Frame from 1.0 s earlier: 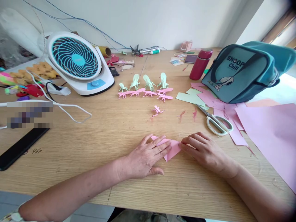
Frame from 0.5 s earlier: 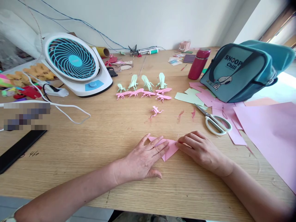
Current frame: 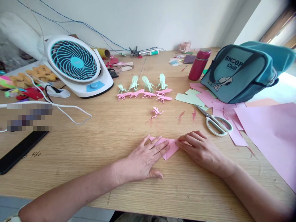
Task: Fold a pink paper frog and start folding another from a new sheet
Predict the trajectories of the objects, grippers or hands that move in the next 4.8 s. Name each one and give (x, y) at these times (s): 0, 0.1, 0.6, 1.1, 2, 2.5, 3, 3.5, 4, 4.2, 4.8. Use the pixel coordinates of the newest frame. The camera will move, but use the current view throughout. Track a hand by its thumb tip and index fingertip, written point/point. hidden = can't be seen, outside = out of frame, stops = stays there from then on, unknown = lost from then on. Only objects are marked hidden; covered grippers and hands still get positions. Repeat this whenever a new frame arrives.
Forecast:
folded pink paper: (169, 147) (169, 147) (169, 147) (172, 148) (175, 153) (179, 148) (181, 148) (180, 151) (181, 155) (182, 158) (183, 147)
left hand: (165, 180)/(170, 146) (165, 181)/(169, 146) (171, 171)/(172, 148) (170, 152)/(171, 146) (175, 149)/(173, 150) (177, 145)/(174, 147) (185, 153)/(175, 154) (180, 154)/(170, 157) (179, 153)/(170, 162) (179, 154)/(167, 164) (174, 147)/(176, 151)
right hand: (184, 146)/(177, 146) (184, 146)/(177, 145) (184, 148)/(178, 146) (182, 146)/(179, 141) (178, 149)/(181, 152) (182, 146)/(179, 146) (176, 156)/(174, 156) (180, 153)/(180, 152) (183, 151)/(183, 156) (184, 151)/(184, 158) (188, 147)/(190, 152)

